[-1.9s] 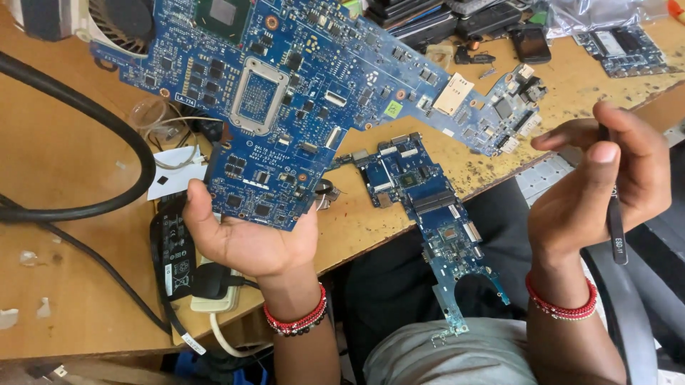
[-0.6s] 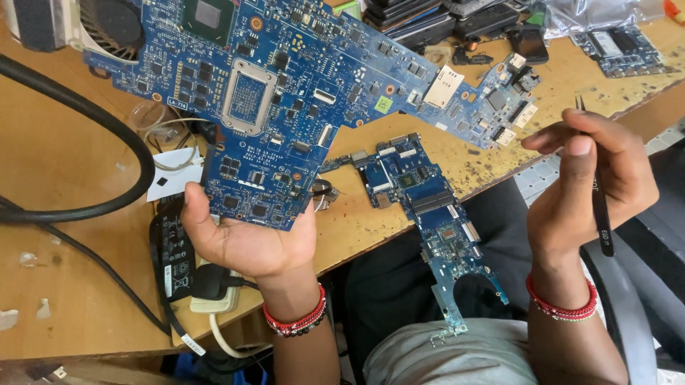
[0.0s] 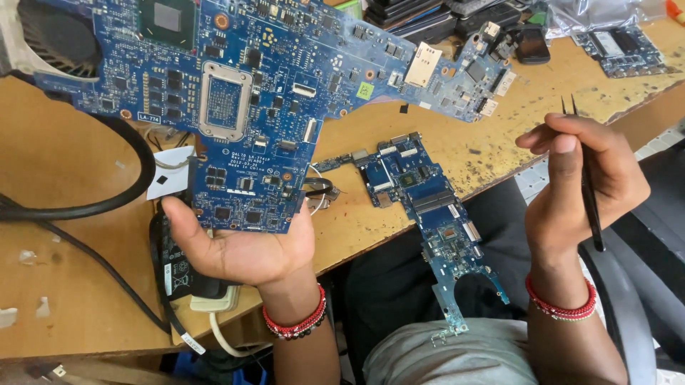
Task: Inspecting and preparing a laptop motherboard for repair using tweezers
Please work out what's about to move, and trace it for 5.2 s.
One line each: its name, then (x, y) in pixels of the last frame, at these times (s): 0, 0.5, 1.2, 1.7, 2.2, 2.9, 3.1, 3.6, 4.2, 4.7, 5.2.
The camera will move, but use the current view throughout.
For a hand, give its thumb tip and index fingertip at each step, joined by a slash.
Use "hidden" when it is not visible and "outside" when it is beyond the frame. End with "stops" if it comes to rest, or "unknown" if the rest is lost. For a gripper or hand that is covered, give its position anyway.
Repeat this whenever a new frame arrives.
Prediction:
black tweezers: (585, 176) (591, 176) (576, 174) (571, 173) (571, 174) (571, 175) (570, 174) (569, 173) (563, 172) (557, 173) (557, 174)
right hand: (569, 135)/(554, 120) (579, 135)/(557, 117) (557, 132)/(537, 119) (552, 132)/(532, 119) (552, 132)/(531, 120) (550, 133)/(529, 121) (549, 134)/(529, 120) (546, 133)/(527, 120) (538, 132)/(519, 123) (531, 133)/(513, 123) (530, 135)/(511, 124)

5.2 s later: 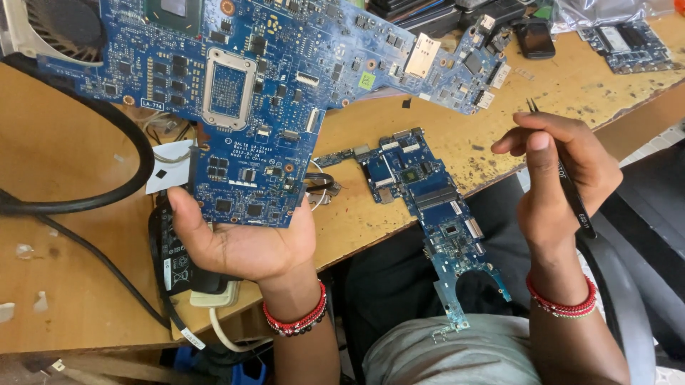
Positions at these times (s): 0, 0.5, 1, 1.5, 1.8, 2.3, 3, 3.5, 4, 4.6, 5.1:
large blue laptop motherboard with fan: (267, 63) (267, 64) (265, 63) (263, 63) (248, 74) (304, 73) (567, 122) (573, 130) (526, 93) (487, 93) (486, 95)
black tweezers: (563, 171) (562, 171) (559, 171) (558, 172) (554, 172) (587, 176) (553, 189) (551, 195) (566, 180) (567, 173) (563, 172)
left hand: (176, 197)/(201, 123) (175, 196)/(201, 122) (174, 196)/(199, 124) (171, 204)/(192, 127) (152, 226)/(176, 138) (202, 196)/(248, 122) (484, 282)/(506, 172) (476, 273)/(507, 172) (399, 208)/(450, 144) (359, 175)/(408, 135) (367, 184)/(417, 135)
right hand: (537, 131)/(517, 120) (535, 131)/(516, 121) (531, 132)/(513, 123) (529, 132)/(510, 124) (525, 132)/(508, 124) (552, 148)/(564, 100) (548, 132)/(538, 116) (542, 130)/(519, 136) (518, 143)/(570, 103) (505, 151)/(556, 107) (508, 151)/(556, 107)

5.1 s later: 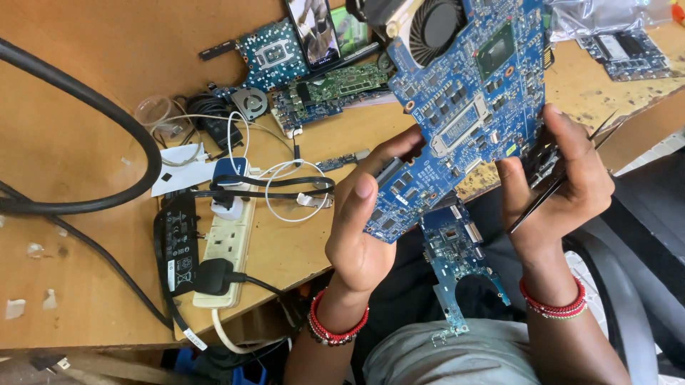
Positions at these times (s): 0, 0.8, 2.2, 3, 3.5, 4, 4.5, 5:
large blue laptop motherboard with fan: (487, 102) (589, 106) (525, 80) (528, 80) (518, 82) (514, 94) (503, 90) (482, 87)
black tweezers: (563, 178) (549, 215) (533, 211) (533, 209) (524, 213) (520, 220) (519, 223) (515, 225)
left hand: (370, 186)/(420, 140) (497, 279)/(557, 189) (448, 170)/(456, 165) (466, 178)/(461, 150) (461, 176)/(457, 143) (461, 176)/(454, 145) (446, 176)/(442, 139) (436, 166)/(430, 125)
right hand: (508, 157)/(555, 114) (539, 145)/(515, 121) (479, 182)/(462, 185) (480, 183)/(464, 185) (475, 184)/(474, 207) (464, 194)/(481, 221) stops

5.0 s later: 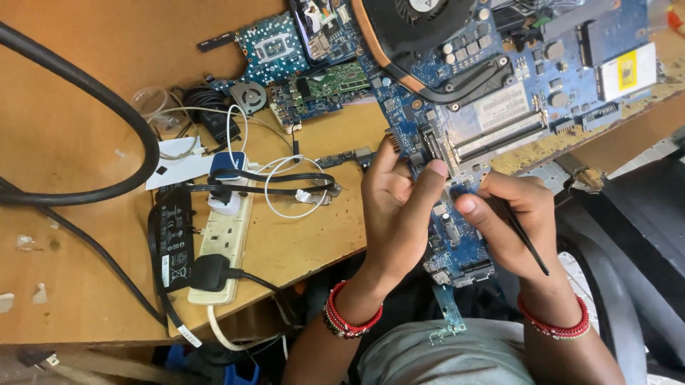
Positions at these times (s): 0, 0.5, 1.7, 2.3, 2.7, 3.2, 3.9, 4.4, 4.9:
large blue laptop motherboard with fan: (487, 86) (483, 86) (507, 86) (505, 95) (518, 100) (524, 95) (529, 96) (533, 99) (527, 99)
black tweezers: (516, 225) (540, 231) (561, 236) (558, 208) (548, 203) (543, 216) (528, 220) stops
left hand: (440, 164)/(433, 123) (412, 173)/(409, 113) (448, 178)/(445, 144) (464, 171)/(464, 136) (468, 176)/(466, 138) (464, 177)/(462, 134) (466, 178)/(464, 135) (470, 180)/(472, 150) (469, 177)/(468, 143)
right hand: (466, 196)/(485, 222) (513, 193)/(475, 189) (539, 215)/(562, 209) (547, 206)/(577, 185) (534, 198)/(548, 190) (523, 210)/(548, 208) (509, 210)/(528, 209) (509, 207)/(528, 206) (514, 204)/(530, 206)

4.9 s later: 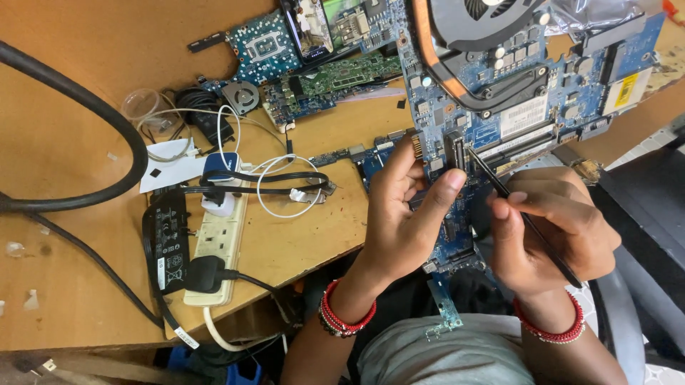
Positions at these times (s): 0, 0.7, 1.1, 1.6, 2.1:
large blue laptop motherboard with fan: (514, 94) (471, 81) (465, 78) (468, 73) (473, 66)
black tweezers: (523, 217) (659, 119) (612, 165) (651, 146) (653, 161)
left hand: (458, 175)/(457, 140) (436, 161)/(432, 127) (432, 157)/(425, 132) (428, 160)/(422, 114) (424, 166)/(411, 114)
right hand: (504, 200)/(520, 202) (662, 130)/(630, 144) (602, 157)/(601, 154) (651, 131)/(656, 130) (616, 151)/(625, 133)

